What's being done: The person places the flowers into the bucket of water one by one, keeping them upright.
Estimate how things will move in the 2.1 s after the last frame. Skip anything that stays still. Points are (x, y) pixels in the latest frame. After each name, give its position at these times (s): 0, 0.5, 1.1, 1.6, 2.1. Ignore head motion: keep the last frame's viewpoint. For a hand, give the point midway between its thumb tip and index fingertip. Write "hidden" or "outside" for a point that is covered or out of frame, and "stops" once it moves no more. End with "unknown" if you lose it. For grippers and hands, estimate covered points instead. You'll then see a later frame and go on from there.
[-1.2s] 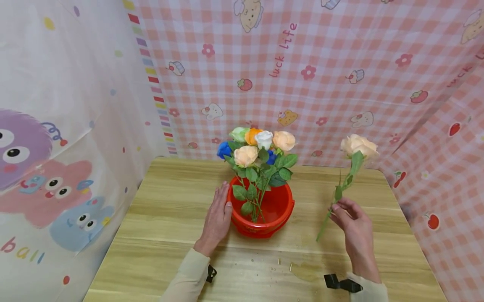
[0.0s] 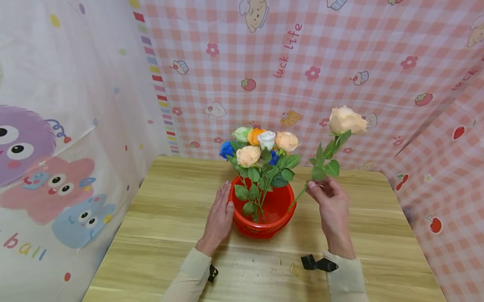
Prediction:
peach rose with green stem: (329, 155) (306, 157) (285, 165) (279, 168) (277, 170)
right hand: (305, 178) (289, 179) (278, 184) (272, 187) (271, 189)

